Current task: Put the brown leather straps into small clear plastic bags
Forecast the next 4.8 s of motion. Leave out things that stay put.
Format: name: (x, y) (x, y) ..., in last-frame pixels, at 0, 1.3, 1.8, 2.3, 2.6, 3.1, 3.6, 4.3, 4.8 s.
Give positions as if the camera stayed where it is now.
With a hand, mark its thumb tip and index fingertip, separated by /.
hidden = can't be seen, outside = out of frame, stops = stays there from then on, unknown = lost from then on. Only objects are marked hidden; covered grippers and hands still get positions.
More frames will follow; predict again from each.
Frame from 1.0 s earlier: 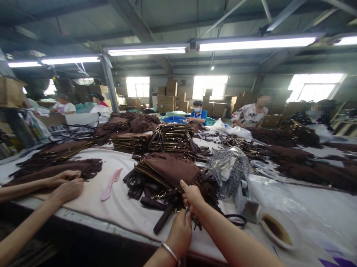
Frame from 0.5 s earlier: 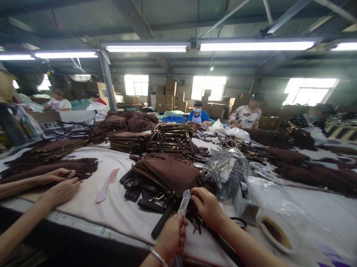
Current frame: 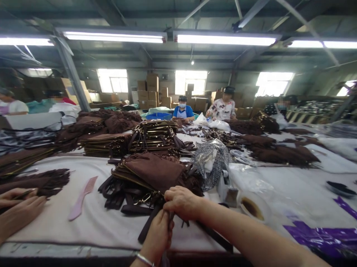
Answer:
brown strap in clear plastic sleeve: (167, 226) hidden hidden (171, 203) (170, 210) (168, 212) (168, 212) (168, 233) (165, 238)
right hand: (170, 213)/(168, 212) (230, 175)/(228, 178) (234, 183)/(235, 187) (235, 198)/(235, 203) (200, 212)/(202, 221) (171, 210)/(172, 216) (170, 213)/(171, 217) (174, 220)/(173, 223) (174, 219)/(173, 224)

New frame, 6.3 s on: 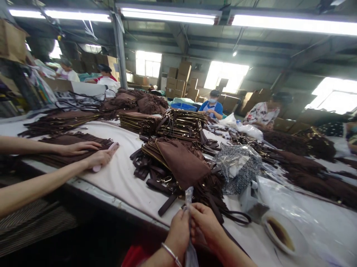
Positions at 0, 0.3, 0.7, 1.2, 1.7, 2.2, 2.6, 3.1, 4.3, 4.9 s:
brown fringed leather pouch: (184, 164) (185, 164) (184, 165) (184, 165) (184, 165) (186, 166) (188, 167) (187, 167) (191, 168) (195, 166)
brown strap in clear plastic sleeve: (190, 222) (198, 231) (205, 231) (203, 234) (198, 235) (202, 235) (205, 236) (201, 229) (201, 216) (216, 219)
left hand: (192, 206)/(193, 217) (189, 209)/(188, 217) (191, 206)/(192, 216) (189, 209)/(189, 216) (190, 213)/(191, 219) (197, 231)/(200, 215) (198, 223)/(204, 218) (197, 210)/(194, 220) (203, 204)/(202, 211) (196, 177)/(192, 186)
right hand: (190, 204)/(187, 211) (196, 209)/(197, 211) (196, 208)/(195, 210) (192, 212)/(193, 214) (195, 213)/(191, 214) (198, 213)/(193, 213) (199, 211)/(196, 213) (200, 211)/(193, 211) (194, 206)/(191, 216) (214, 209)/(216, 221)

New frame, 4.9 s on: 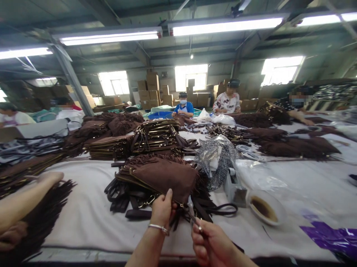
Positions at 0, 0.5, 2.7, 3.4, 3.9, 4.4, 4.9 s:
brown fringed leather pouch: (170, 179) (170, 181) hidden hidden (166, 185) (167, 184) (169, 181)
brown strap in clear plastic sleeve: (199, 229) (194, 232) hidden hidden (198, 250) (200, 253) (206, 260)
small clear plastic bag: hidden hidden hidden (234, 216) (191, 224) (192, 235) (199, 253)
left hand: (173, 190)/(172, 200) (190, 214)/(192, 226) unknown
right hand: (195, 218)/(199, 232) (191, 222)/(191, 237) unknown

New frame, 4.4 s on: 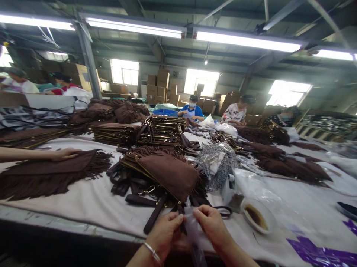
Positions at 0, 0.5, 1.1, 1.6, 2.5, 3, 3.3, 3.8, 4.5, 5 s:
brown strap in clear plastic sleeve: (197, 241) (202, 248) (203, 250) (203, 254) (202, 252) (194, 246) (195, 245) (192, 242) (190, 247) (185, 247)
small clear plastic bag: (191, 225) (195, 242) (194, 244) (192, 245) (191, 238) (180, 228) (177, 222) (177, 211) (173, 212) (169, 215)
left hand: (186, 215)/(186, 222) (189, 205)/(187, 212) (190, 207)/(186, 216) (191, 205)/(186, 216) (192, 211)/(188, 220) (178, 214)/(177, 223) (175, 205)/(176, 212) (180, 203)/(178, 210) (178, 211)/(175, 217) (172, 215)/(178, 217)
right hand: (194, 209)/(196, 218) (196, 228)/(201, 236) (195, 229)/(198, 237) (194, 230)/(195, 237) (192, 221)/(192, 230) (182, 205)/(184, 219) (179, 212)/(182, 223) (179, 208)/(179, 218) (181, 217)/(175, 215) (173, 212)/(176, 216)

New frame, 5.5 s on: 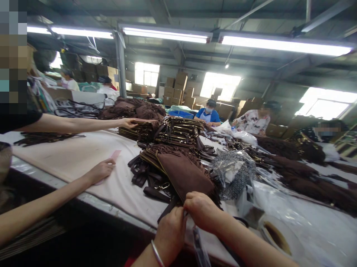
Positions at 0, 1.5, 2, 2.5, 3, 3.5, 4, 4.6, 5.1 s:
brown fringed leather pouch: (184, 174) hidden hidden (185, 176) (187, 179) (184, 179) (185, 181) stops
brown strap in clear plastic sleeve: (199, 246) hidden hidden (202, 232) (202, 252) (198, 253) (203, 261) outside outside
small clear plastic bag: (185, 213) hidden hidden (191, 213) (186, 221) (181, 223) (185, 230) (183, 226) (186, 244)
right hand: (190, 211)/(190, 214) (260, 199)/(258, 202) (264, 209)/(263, 215) (262, 217)/(261, 223) (189, 214)/(191, 225) (186, 216)/(186, 223) (191, 227)/(187, 228) (187, 227)/(188, 233) (187, 223)/(189, 233)

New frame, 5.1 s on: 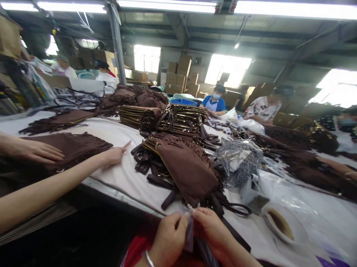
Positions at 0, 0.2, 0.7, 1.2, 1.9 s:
brown strap in clear plastic sleeve: (206, 251) (204, 251) (207, 253) (194, 242) (191, 235)
small clear plastic bag: (189, 228) (187, 230) (190, 228) (192, 214) (194, 212)
left hand: (189, 213)/(187, 229) (185, 205)/(183, 217) (185, 214)/(188, 224) (187, 210)/(189, 220) (194, 206)/(196, 214)
right hand: (190, 209)/(192, 219) (189, 209)/(188, 217) (188, 212)/(190, 221) (191, 217)/(188, 220) (193, 215)/(193, 220)

